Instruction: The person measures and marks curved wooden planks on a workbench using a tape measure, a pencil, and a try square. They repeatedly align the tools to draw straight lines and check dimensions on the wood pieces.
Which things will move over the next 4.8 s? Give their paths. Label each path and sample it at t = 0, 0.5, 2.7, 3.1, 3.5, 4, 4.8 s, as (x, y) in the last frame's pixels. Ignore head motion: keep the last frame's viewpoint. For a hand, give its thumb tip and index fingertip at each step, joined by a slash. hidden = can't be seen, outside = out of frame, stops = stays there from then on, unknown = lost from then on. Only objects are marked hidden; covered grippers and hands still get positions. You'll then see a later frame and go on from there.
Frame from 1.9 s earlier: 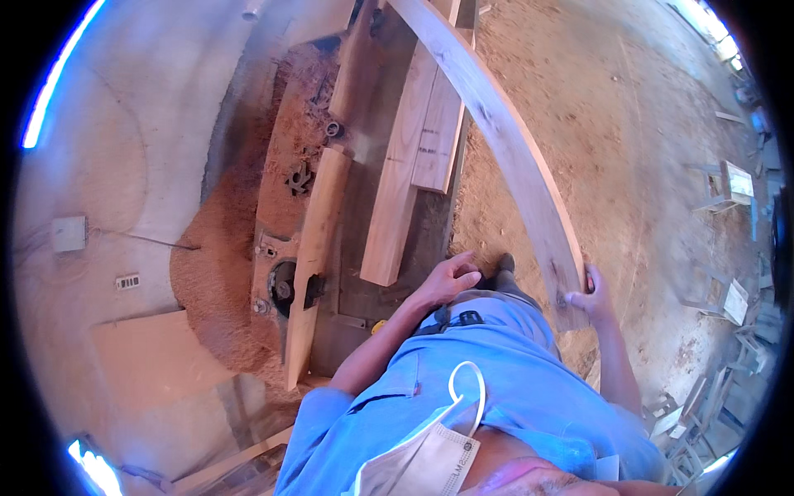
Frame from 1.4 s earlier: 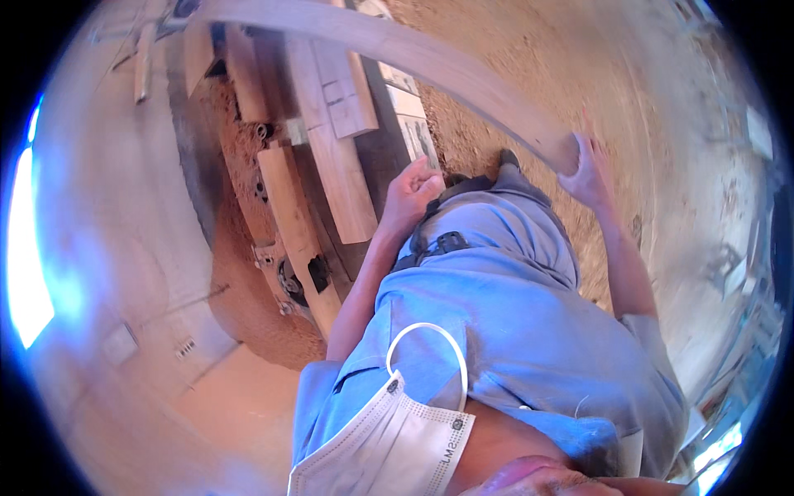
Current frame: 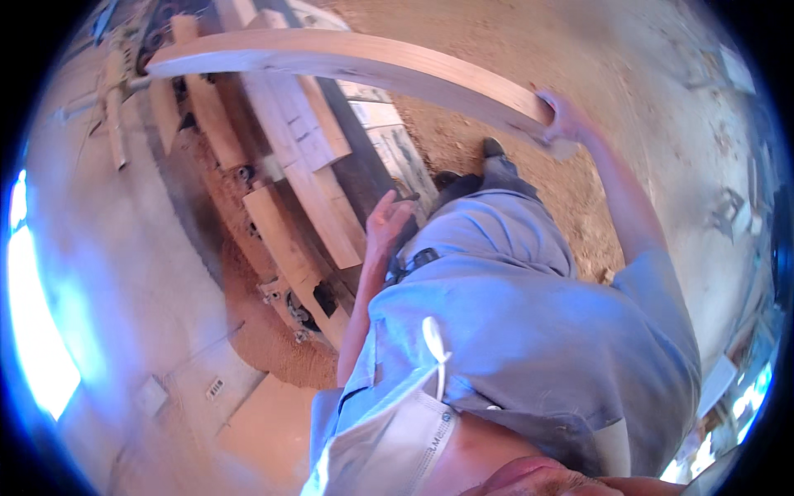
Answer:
long plain wooden plank: (360, 60) (377, 61) (235, 65) (250, 77) (274, 95) (275, 122) (275, 122)
long knotted wooden plank: (279, 130) (279, 130) (279, 130) (279, 130) (279, 130) (288, 103) (293, 110)
red pencil: hidden hidden hidden (177, 13) (203, 21) (216, 24) (291, 12)
left hand: (406, 206)/(393, 193) (334, 114)/(346, 112) (231, 50)/(225, 52) (219, 38)/(221, 39) (222, 54)/(226, 62) (357, 250)/(368, 267) (347, 254)/(351, 265)
right hand: (547, 136)/(536, 95) (548, 140)/(537, 101) outside outside/(186, 6) (218, 4)/(210, 19) (239, 15)/(220, 30) (314, 6)/(292, 19)

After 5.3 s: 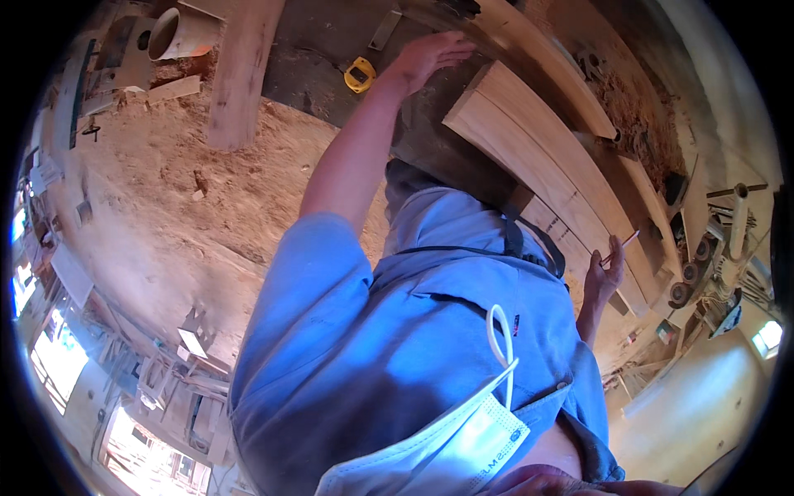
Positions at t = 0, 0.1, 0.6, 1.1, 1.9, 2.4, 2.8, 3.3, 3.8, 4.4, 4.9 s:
long plain wooden plank: (581, 171) (581, 171) (586, 186) (572, 195) (594, 212) (589, 193) stops
short wooden plank with black marks: (558, 236) (558, 236) (558, 236) (558, 236) (558, 236) (558, 236) (558, 236) (558, 236) (547, 243) (518, 218) (514, 209)
red pencil: (622, 247) (613, 251) (586, 254) (573, 287) (630, 272) (633, 276) (623, 283) (610, 298) hidden hidden hidden
left hand: (454, 36)/(463, 37) (479, 35)/(490, 41) (488, 56)/(498, 79) (510, 81)/(501, 81) (551, 172)/(567, 154) (546, 166)/(559, 149) (542, 160)/(556, 143) (546, 162)/(560, 147) (522, 168)/(536, 151) (437, 175)/(433, 153) (439, 152)/(421, 119)
right hand: (596, 253)/(612, 237) (591, 257)/(606, 240) (565, 265)/(579, 249) (554, 283)/(571, 278) (632, 277)/(630, 269) (633, 284)/(632, 278) (630, 288)/(627, 281) (610, 298)/(611, 295) (590, 280)/(598, 280) (575, 259)/(583, 260) (570, 255)/(579, 250)

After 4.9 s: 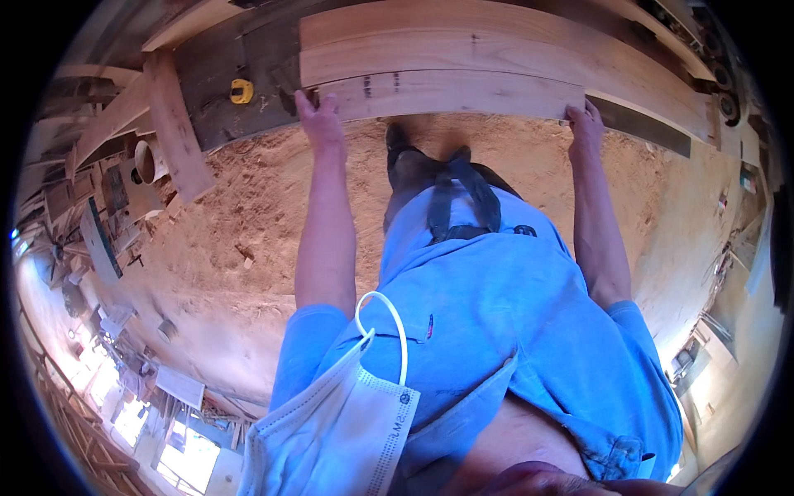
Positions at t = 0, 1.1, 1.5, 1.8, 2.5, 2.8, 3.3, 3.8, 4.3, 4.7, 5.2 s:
short wooden plank with black marks: (453, 93) (453, 90) (459, 89) (446, 84) (452, 77) (449, 87) (441, 95) stops
yellow tape measure: (241, 92) (241, 92) (241, 92) (241, 92) (241, 92) (241, 92) (250, 86) (384, 87) (418, 126) (463, 116) (530, 98)
left hand: (332, 93)/(307, 83) (317, 93)/(301, 90) (322, 131)/(320, 124) (381, 120)/(375, 110) (326, 124)/(301, 120) (322, 93)/(301, 83) (257, 85)/(244, 71) (397, 107)/(384, 71) (416, 149)/(412, 109) (371, 130)/(363, 104) (310, 102)/(292, 96)
right hand: (567, 107)/(578, 98) (562, 109)/(574, 97) (568, 106)/(577, 95) (572, 102)/(580, 89) (565, 98)/(570, 86) (563, 102)/(572, 90) (597, 145)/(592, 140) (466, 91)/(455, 80) (415, 144)/(424, 104) (456, 127)/(471, 115) (522, 99)/(532, 93)

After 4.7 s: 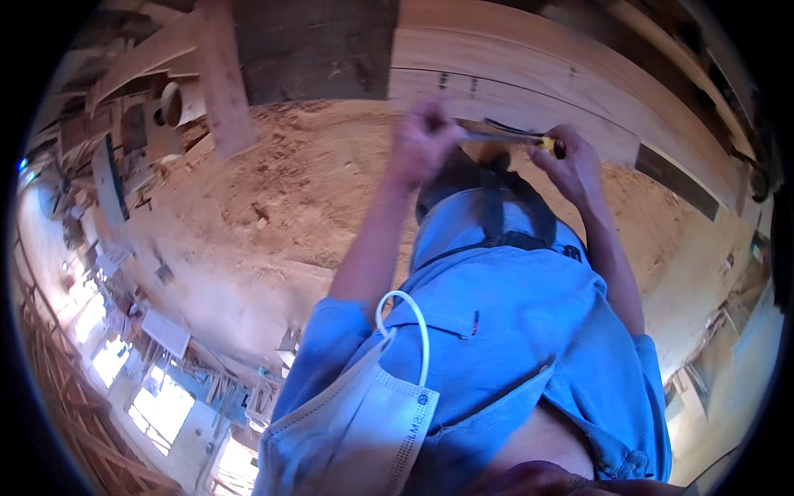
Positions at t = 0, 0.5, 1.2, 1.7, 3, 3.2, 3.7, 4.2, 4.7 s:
short wooden plank with black marks: (527, 109) (527, 109) (527, 109) (527, 109) (527, 109) (527, 109) (534, 115) (525, 118) (533, 69)
yellow tape measure: (550, 146) (603, 141) (601, 140) (600, 138) (320, 46) (293, 44) stops
red pencil: hidden hidden hidden hidden (564, 127) (607, 179) (629, 181) (627, 185) (664, 201)
left hand: (457, 133)/(453, 104) (386, 83)/(365, 72) (382, 87)/(360, 79) (384, 86)/(363, 78) (320, 43)/(314, 40) (340, 56)/(326, 50) (415, 91)/(398, 76) (389, 58)/(382, 48) outside
right hand: (536, 151)/(547, 141) (594, 138)/(602, 134) (593, 138)/(600, 137) (591, 141)/(601, 137) (548, 76)/(543, 76) (619, 131)/(615, 126) (647, 152)/(644, 149) (641, 143)/(635, 145) (664, 124)/(658, 130)

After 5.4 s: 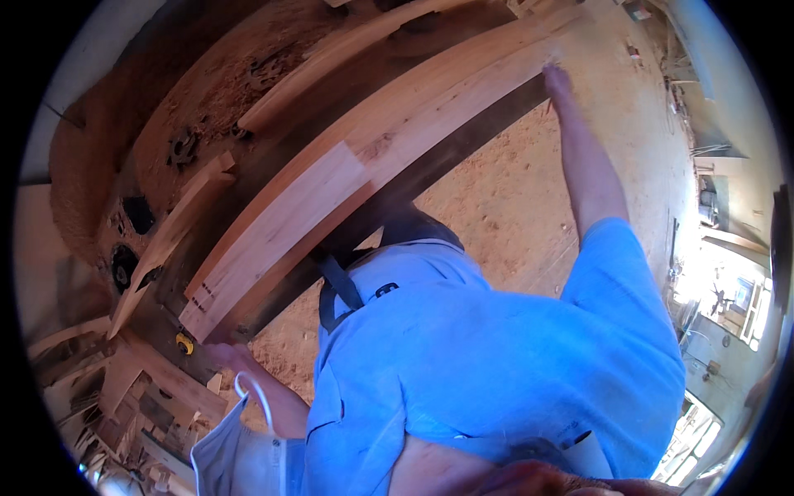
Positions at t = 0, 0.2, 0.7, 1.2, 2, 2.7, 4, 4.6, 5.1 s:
long knotted wooden plank: (387, 145) (396, 133) (388, 153) (401, 194) (415, 213) (415, 213) (415, 213) (380, 193) (374, 190)
red pencil: (550, 105) hidden hidden hidden (512, 109) (413, 175) hidden (493, 154) (467, 179)
left hand: (202, 337)/(201, 325) (195, 341)/(194, 328) (194, 336)/(193, 321) (202, 354)/(208, 336) (172, 291)/(191, 287) (174, 306)/(184, 297) (208, 310)/(187, 306) (221, 312)/(216, 304) (214, 319)/(209, 306)
right hand: (541, 66)/(540, 64) (549, 53)/(554, 49) (563, 49)/(566, 42) (578, 65)/(581, 59) (496, 61)/(503, 55) (384, 148)/(377, 141) (450, 105)/(447, 85) (503, 122)/(490, 121) (471, 149)/(462, 148)

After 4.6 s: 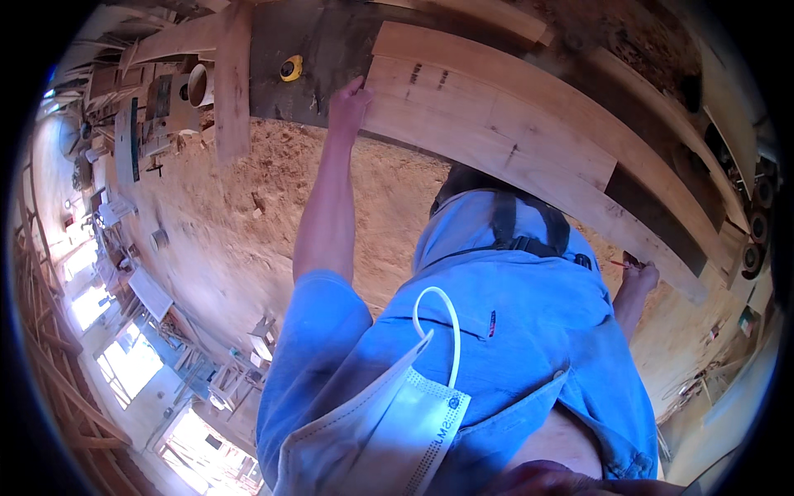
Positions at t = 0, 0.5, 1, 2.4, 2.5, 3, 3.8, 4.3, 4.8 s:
long plain wooden plank: (583, 109) (583, 109) (583, 109) (583, 109) (583, 109) (583, 109) (583, 109) (640, 154) (639, 153)
long knotted wooden plank: (552, 184) (562, 181) (586, 208) (548, 181) (550, 183) (573, 199) (512, 154) stops
red pencil: (623, 264) (599, 254) (532, 234) (532, 230) (532, 232) (531, 228) (536, 254) hidden hidden
left hand: (371, 88)/(369, 78) (362, 85)/(360, 72) (354, 70)/(366, 53) (396, 125)/(375, 85) (392, 126)/(373, 89) unknown
right hand: (651, 261)/(645, 249) (625, 246)/(621, 238) (573, 216)/(564, 206) (570, 208)/(561, 197) (570, 210)/(561, 198) (569, 206)/(561, 195) (553, 209)/(541, 216) (553, 83)/(560, 79) (551, 79)/(561, 82)

